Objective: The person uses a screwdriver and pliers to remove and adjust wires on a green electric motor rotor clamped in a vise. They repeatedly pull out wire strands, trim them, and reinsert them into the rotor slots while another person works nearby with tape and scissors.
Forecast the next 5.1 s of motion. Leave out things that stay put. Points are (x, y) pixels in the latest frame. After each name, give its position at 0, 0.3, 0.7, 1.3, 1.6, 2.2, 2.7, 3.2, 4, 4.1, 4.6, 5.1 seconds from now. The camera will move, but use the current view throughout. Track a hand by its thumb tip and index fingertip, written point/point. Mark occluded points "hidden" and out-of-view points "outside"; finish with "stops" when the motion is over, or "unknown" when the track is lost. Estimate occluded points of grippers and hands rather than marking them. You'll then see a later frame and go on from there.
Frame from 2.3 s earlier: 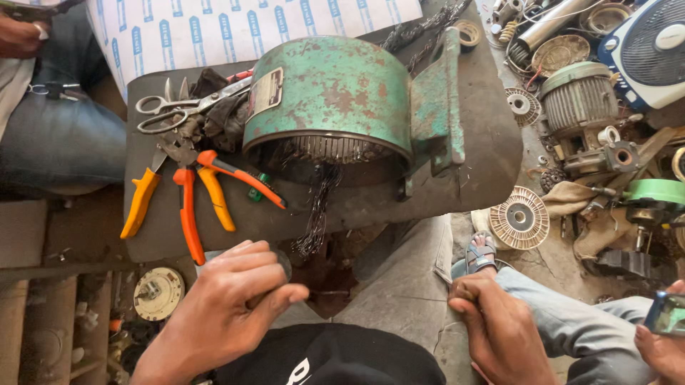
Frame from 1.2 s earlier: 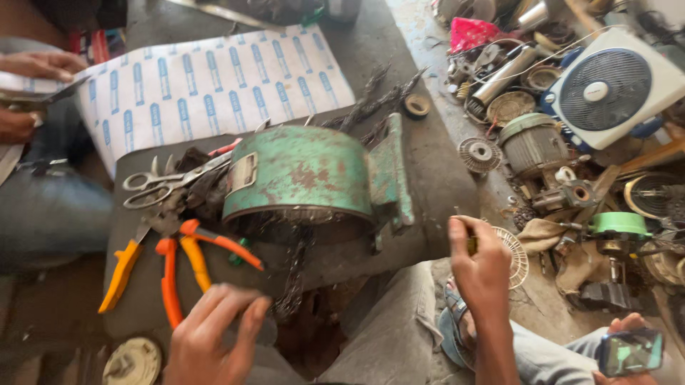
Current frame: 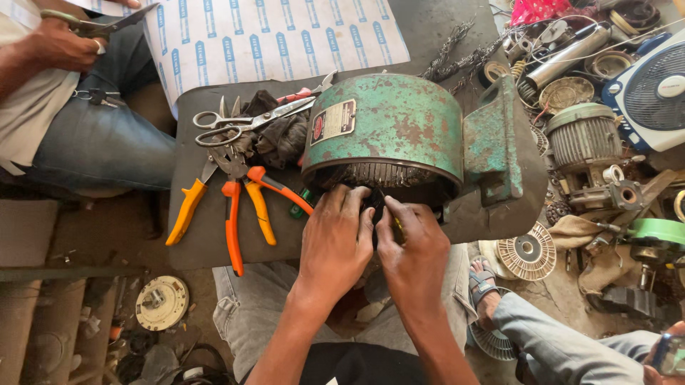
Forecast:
small yellow-handled screwdriver: (395, 225) (395, 226) (388, 212) (434, 253) (412, 265) (529, 323) (480, 330) (562, 264) (474, 268) (425, 253) (405, 221) (398, 218)
thin dark wire strand: hidden hidden hidden (381, 199) (372, 254) (418, 301) (422, 319) hidden hidden hidden hidden hidden
left hand: (369, 211)/(364, 191) (370, 212)/(365, 190) (370, 212)/(367, 190) (375, 238)/(370, 237) (374, 280)/(368, 282) (397, 335)/(385, 339) (346, 330)/(355, 325) (295, 280)/(295, 280) (349, 232)/(347, 222) (371, 217)/(364, 201) (365, 224)/(366, 195) (366, 219)/(366, 192)
right hand: (383, 215)/(389, 196) (385, 214)/(389, 196) (384, 210)/(387, 197) (409, 241)/(411, 226) (380, 264)/(376, 255) (499, 272)/(501, 255) (494, 320)/(472, 287) (547, 248)/(551, 249) (462, 247)/(461, 224) (417, 246)/(421, 225) (393, 207)/(398, 197) (391, 207)/(393, 201)

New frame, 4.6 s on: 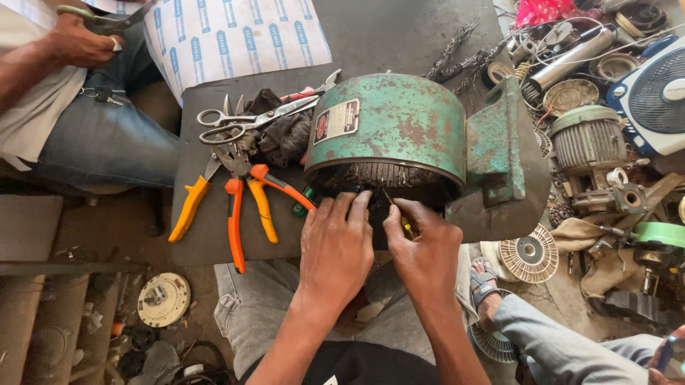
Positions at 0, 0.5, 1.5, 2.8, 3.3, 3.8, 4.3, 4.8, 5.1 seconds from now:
small yellow-handled screwdriver: (402, 220) (395, 217) (384, 208) (411, 246) (503, 263) (487, 327) (603, 313) (518, 221) (462, 264)
left hand: (363, 223)/(363, 193) (363, 218)/(364, 191) (371, 217)/(369, 191) (373, 313)/(362, 319) (342, 346)/(331, 354) (329, 325)/(320, 316) (303, 258)/(294, 259) (347, 280)/(340, 275) (375, 224)/(362, 199)
right hand: (391, 206)/(396, 196) (389, 206)/(390, 200) (390, 211)/(389, 208) (389, 248)/(380, 250) (475, 256)/(464, 253) (483, 329)/(481, 317) (571, 288)/(580, 280) (500, 208)/(514, 201) (447, 248)/(447, 230)

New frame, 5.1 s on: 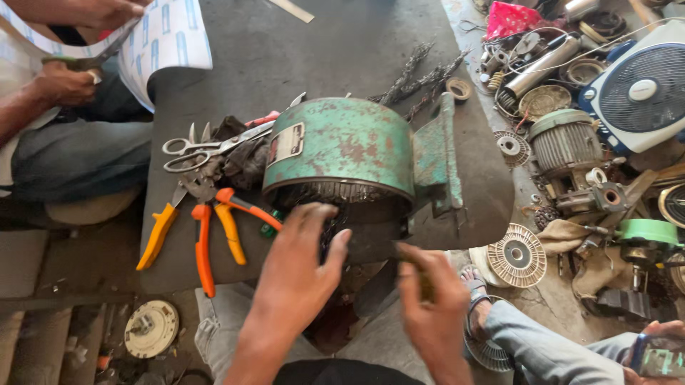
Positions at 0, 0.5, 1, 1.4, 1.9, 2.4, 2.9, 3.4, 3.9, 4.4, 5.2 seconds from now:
small yellow-handled screwdriver: (422, 280) (362, 245) (360, 245) (363, 245) (362, 244) (353, 249) (384, 275) (452, 269) (412, 348) (506, 222) (404, 266)
left hand: (333, 246)/(321, 222) (336, 234)/(328, 212) (338, 234)/(330, 214) (338, 235)/(330, 213) (336, 231)/(330, 210) (331, 231)/(334, 211) (329, 280)/(330, 273) (345, 368)/(336, 358) (323, 353)/(310, 352) (294, 317)/(288, 311) (341, 234)/(331, 218)
right hand: (408, 264)/(406, 246) (353, 232)/(355, 219) (350, 230)/(353, 217) (354, 230)/(358, 218) (351, 229)/(354, 218) (337, 232)/(337, 219) (355, 267)/(353, 258) (431, 251)/(423, 261) (434, 339)/(408, 314) (490, 213)/(491, 207) (399, 271)/(404, 247)

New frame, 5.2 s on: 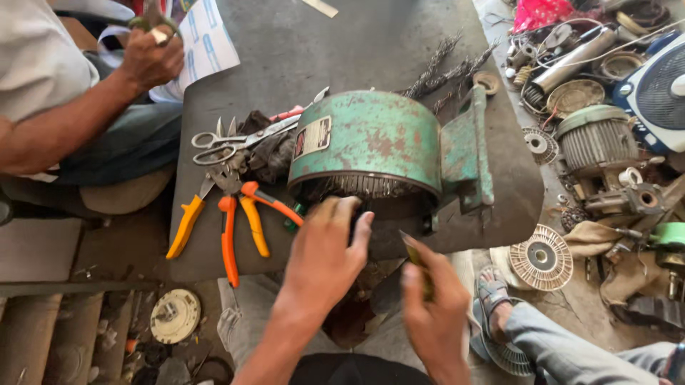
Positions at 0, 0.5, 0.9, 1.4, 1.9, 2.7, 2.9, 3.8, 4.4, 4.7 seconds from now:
small yellow-handled screwdriver: (417, 262) (382, 229) (381, 230) (376, 241) (406, 259) (372, 275) (398, 311) (525, 338) (503, 322) (551, 258)
thin dark wire strand: hidden hidden hidden hidden (352, 199) (345, 293) (350, 343) (355, 314) (387, 283) hidden
left hand: (354, 228)/(344, 212) (352, 223)/(343, 201) (352, 222)/(342, 201) (352, 223)/(347, 211) (347, 226)/(346, 227) (338, 316)/(336, 311) (336, 361)/(333, 360) (312, 320)/(305, 314) (342, 267)/(333, 260) (320, 256)/(320, 255)
right hand: (412, 266)/(418, 242) (371, 218)/(373, 206) (369, 222)/(372, 208) (364, 231)/(368, 217) (396, 257)/(398, 245) (348, 280)/(344, 282) (371, 312)/(366, 310) (493, 333)/(501, 324) (508, 324)/(505, 310) (535, 236)/(541, 232)

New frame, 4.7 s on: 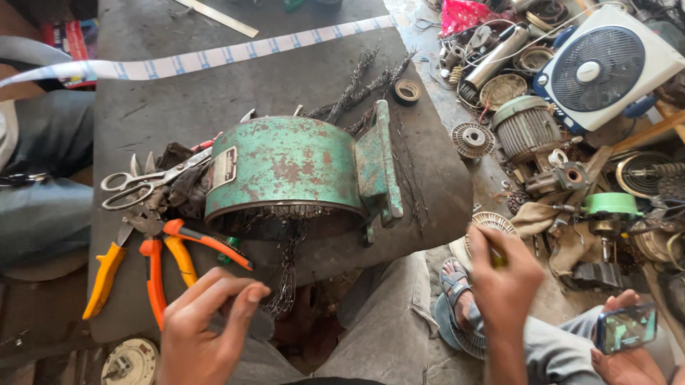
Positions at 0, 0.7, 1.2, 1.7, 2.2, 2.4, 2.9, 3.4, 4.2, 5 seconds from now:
small yellow-handled screwdriver: (492, 252) (378, 278) (326, 253) (318, 252) (311, 317) (366, 320) (480, 317) (437, 212) (323, 252) (332, 265)
thin dark wire strand: hidden hidden hidden hidden (285, 324) (304, 321) hidden hidden hidden hidden
left hand: (257, 291)/(257, 290) (292, 254)/(277, 240) (289, 242)/(283, 240) (283, 247)/(276, 255) (263, 345)/(260, 345) (263, 358)/(261, 348) (272, 296)/(266, 287) (284, 323)/(279, 317) (292, 240)/(285, 234) (290, 247)/(283, 256)
right hand: (475, 233)/(480, 228) (372, 277)/(366, 260) (314, 247)/(317, 232) (306, 240)/(311, 228) (308, 315)/(294, 300) (364, 315)/(348, 297) (464, 299)/(465, 285) (426, 203)/(434, 201) (312, 244)/(314, 230) (321, 258)/(323, 245)

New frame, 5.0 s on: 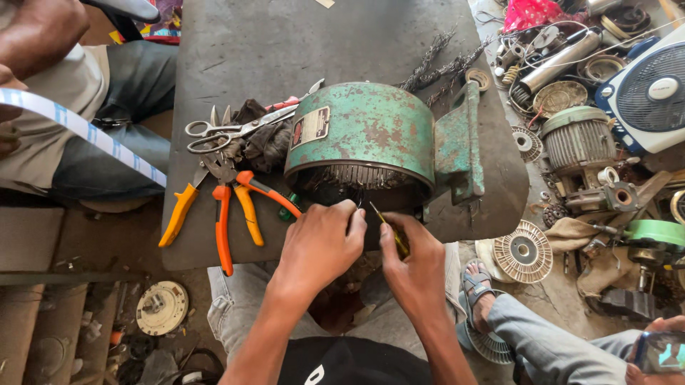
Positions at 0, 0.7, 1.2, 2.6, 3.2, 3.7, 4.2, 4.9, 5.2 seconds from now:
small yellow-handled screwdriver: (394, 235) (382, 222) (412, 250) (418, 263) (414, 323) (512, 331) (492, 185) (403, 236) (393, 227)
thin dark wire strand: hidden hidden hidden (351, 266) (407, 307) (451, 339) hidden hidden hidden
left hand: (356, 212)/(345, 220) (366, 218)/(359, 207) (373, 202)/(361, 197) (348, 289)/(328, 310) (396, 364)/(372, 371) (437, 357)/(413, 358) (387, 310)/(376, 315) (354, 230)/(337, 242) (350, 224)/(333, 239)
right hand: (385, 227)/(387, 216) (378, 215)/(377, 204) (409, 249)/(407, 235) (396, 253)/(392, 247) (385, 326)/(386, 305) (481, 312)/(488, 306) (475, 178)/(489, 183) (394, 234)/(400, 222) (383, 217)/(387, 206)

